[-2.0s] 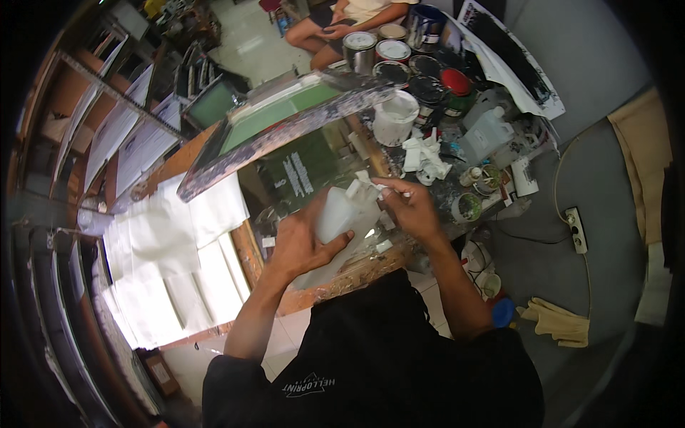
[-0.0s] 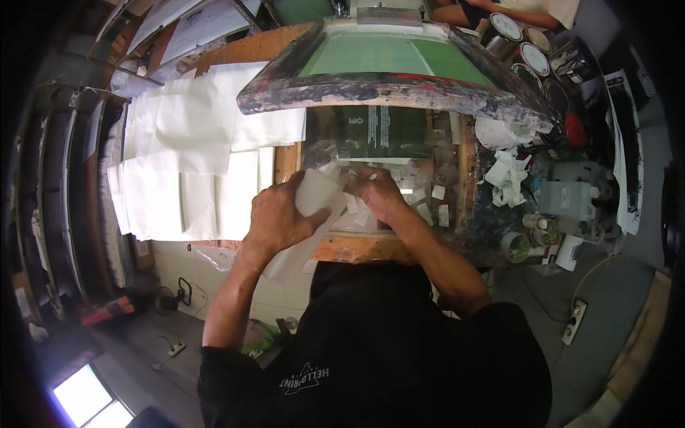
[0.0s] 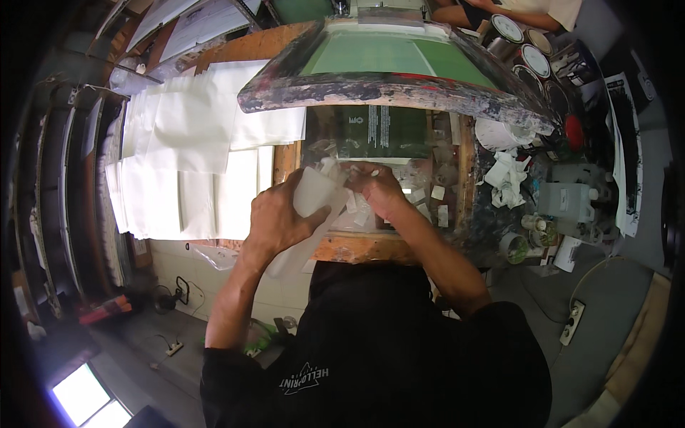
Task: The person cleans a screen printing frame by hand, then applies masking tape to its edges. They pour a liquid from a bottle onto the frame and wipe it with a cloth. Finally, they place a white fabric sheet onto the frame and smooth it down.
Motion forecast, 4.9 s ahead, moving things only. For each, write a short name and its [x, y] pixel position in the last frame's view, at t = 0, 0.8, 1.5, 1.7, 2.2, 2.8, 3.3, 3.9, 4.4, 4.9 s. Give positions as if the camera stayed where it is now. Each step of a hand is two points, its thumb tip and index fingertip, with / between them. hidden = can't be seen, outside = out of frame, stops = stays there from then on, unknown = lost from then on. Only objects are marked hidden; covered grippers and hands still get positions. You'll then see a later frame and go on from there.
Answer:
translucent plastic bottle: [306, 221] [299, 237] [305, 245] [308, 240] [301, 234] [300, 241] [294, 246] [299, 248] [338, 222] [327, 232]
small white cloth wad: [349, 172] [363, 112] [342, 121] hidden hidden hidden [388, 118] [485, 152] [551, 188] [527, 159]
left hand: [323, 211]/[303, 175] [317, 259]/[264, 255] [319, 264]/[270, 256] [319, 261]/[271, 251] [313, 253]/[266, 245] [316, 259]/[265, 254] [307, 267]/[260, 260] [309, 268]/[260, 254] [340, 245]/[297, 215] [334, 256]/[288, 229]
right hand: [348, 174]/[342, 168] [380, 124]/[373, 111] [351, 148]/[351, 128] [351, 141]/[357, 117] [376, 154]/[394, 129] [374, 126]/[375, 113] [386, 163]/[393, 132] [373, 114]/[373, 109] [540, 190]/[545, 185] [512, 166]/[511, 162]

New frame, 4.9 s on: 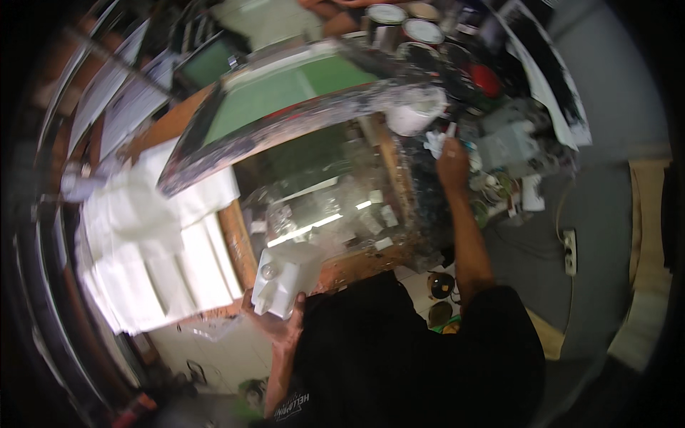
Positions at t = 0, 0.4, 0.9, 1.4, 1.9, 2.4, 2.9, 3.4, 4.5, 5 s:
translucent plastic bottle: [285, 276] [261, 294] [256, 312] [264, 301] [264, 303] [264, 288] [262, 306] [254, 309] [262, 292] [267, 289]
crumpled white rag: [436, 144] [271, 185] [284, 172] [254, 198] [280, 179] [271, 177] [263, 174] [272, 193] [312, 154] [280, 176]
left hand: [299, 295]/[249, 286] [278, 310]/[235, 314] [273, 319]/[235, 332] [283, 312]/[241, 325] [281, 312]/[242, 325] [280, 303]/[240, 314] [283, 314]/[243, 330] [273, 319]/[236, 335] [281, 302]/[240, 318] [286, 301]/[243, 317]
right hand: [439, 143]/[438, 140] [281, 195]/[278, 193] [277, 174]/[278, 160] [254, 209]/[253, 198] [294, 188]/[280, 176] [297, 163]/[294, 156] [277, 174]/[267, 164] [288, 197]/[274, 192] [313, 161]/[305, 153] [290, 168]/[285, 158]

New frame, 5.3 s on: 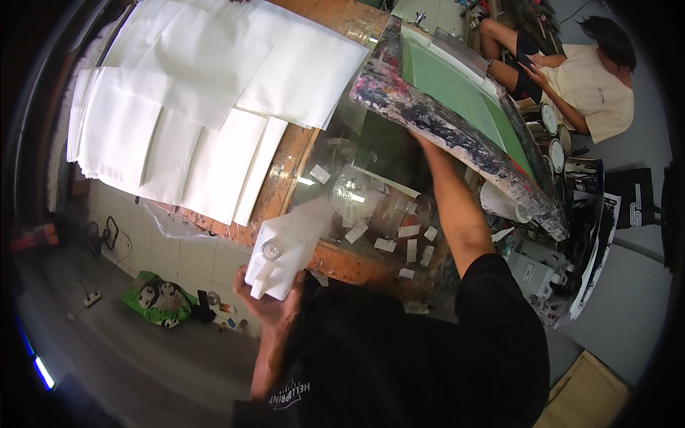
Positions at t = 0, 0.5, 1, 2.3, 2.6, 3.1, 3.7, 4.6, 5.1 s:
translucent plastic bottle: [286, 250] [264, 263] [272, 257] [368, 231] [488, 283] [529, 258] [522, 258] stops
crumpled white rag: [364, 135] [366, 124] [388, 139] [402, 153] [388, 283] [388, 329] [430, 264] [374, 135] [354, 180]
left hand: [300, 276]/[242, 263] [285, 285]/[228, 272] [288, 281]/[231, 267] [356, 258]/[316, 216] [447, 293]/[467, 247] [514, 273]/[522, 239] [365, 177]/[368, 146] [342, 176]/[344, 153] [344, 220]/[351, 204]
right hand: [396, 118]/[396, 107] [362, 125]/[367, 117] [377, 149]/[383, 143] [403, 152]/[406, 143] [407, 250]/[401, 242] [403, 323]/[396, 313] [447, 258]/[440, 251] [368, 148]/[366, 137] [360, 192]/[358, 178]

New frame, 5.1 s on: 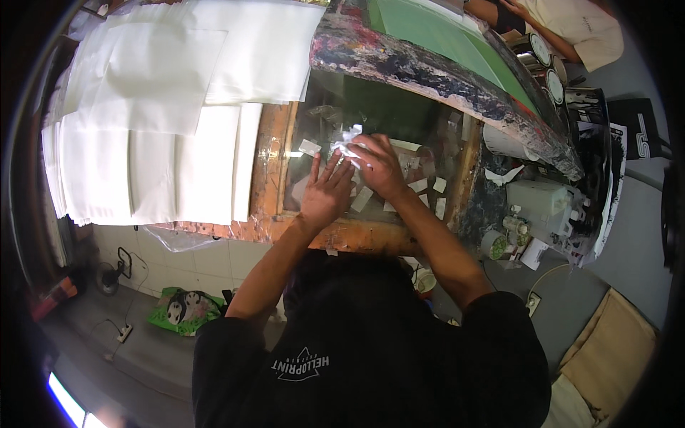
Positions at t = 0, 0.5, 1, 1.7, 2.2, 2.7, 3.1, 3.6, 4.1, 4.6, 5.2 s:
crumpled white rag: [350, 146] [333, 139] [355, 180] [352, 137] [359, 184] [329, 128] [370, 182] [365, 154] [372, 149] [349, 165] [345, 143]
left hand: [348, 188]/[352, 170] [319, 176]/[314, 158] [345, 185]/[357, 175] [325, 179]/[321, 149] [350, 182]/[359, 169] [329, 192]/[330, 171] [354, 162]/[345, 144] [344, 147]/[340, 142] [348, 173]/[349, 150] [335, 192]/[342, 181] [318, 195]/[326, 170]
right hand: [359, 156]/[354, 143] [341, 178]/[332, 159] [351, 188]/[350, 192] [341, 175]/[341, 148] [366, 181]/[360, 170] [327, 151]/[324, 130] [363, 197]/[359, 179] [359, 169]/[354, 160] [365, 167]/[363, 151] [346, 170]/[346, 161] [332, 169]/[332, 150]

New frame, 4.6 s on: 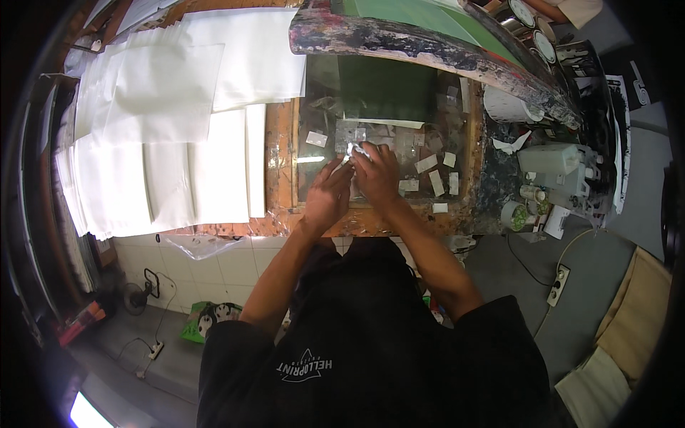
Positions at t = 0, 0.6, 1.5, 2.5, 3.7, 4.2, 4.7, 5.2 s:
crumpled white rag: [356, 151] [349, 130] [338, 116] [367, 136] [381, 121] [367, 142] [354, 130] [379, 168]
left hand: [346, 178]/[351, 167] [330, 184]/[334, 158] [336, 160]/[324, 134] [350, 136]/[345, 129] [352, 169]/[354, 141] [340, 192]/[347, 174] [344, 178]/[351, 152] [366, 154]/[362, 124]
right hand: [354, 156]/[353, 148] [340, 157]/[338, 139] [327, 147]/[329, 129] [365, 150]/[361, 137] [377, 136]/[365, 124] [358, 158]/[353, 145] [361, 148]/[355, 133] [382, 169]/[381, 156]

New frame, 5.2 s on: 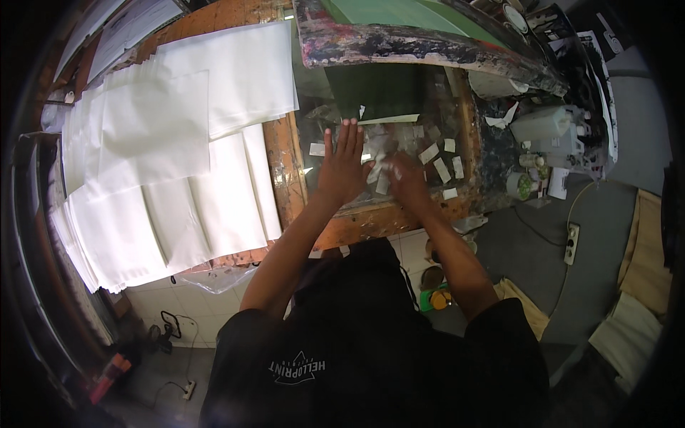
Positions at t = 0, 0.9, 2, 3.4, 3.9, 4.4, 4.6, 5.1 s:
crumpled white rag: [382, 167] hidden [326, 142] [423, 108] [435, 96] [408, 101] [373, 87] [349, 74]
left hand: [368, 156]/[358, 127] [372, 174]/[365, 148] [333, 205]/[333, 204] [409, 133]/[399, 111] [426, 126]/[424, 100] [378, 109]/[372, 93] [340, 107]/[331, 96] [365, 171]/[352, 146]
right hand: [386, 167]/[383, 155] [350, 64]/[342, 55] [330, 174]/[317, 154] [417, 131]/[415, 109] [436, 105]/[439, 89] [421, 108]/[417, 98] [365, 83]/[361, 70] [351, 84]/[343, 79]

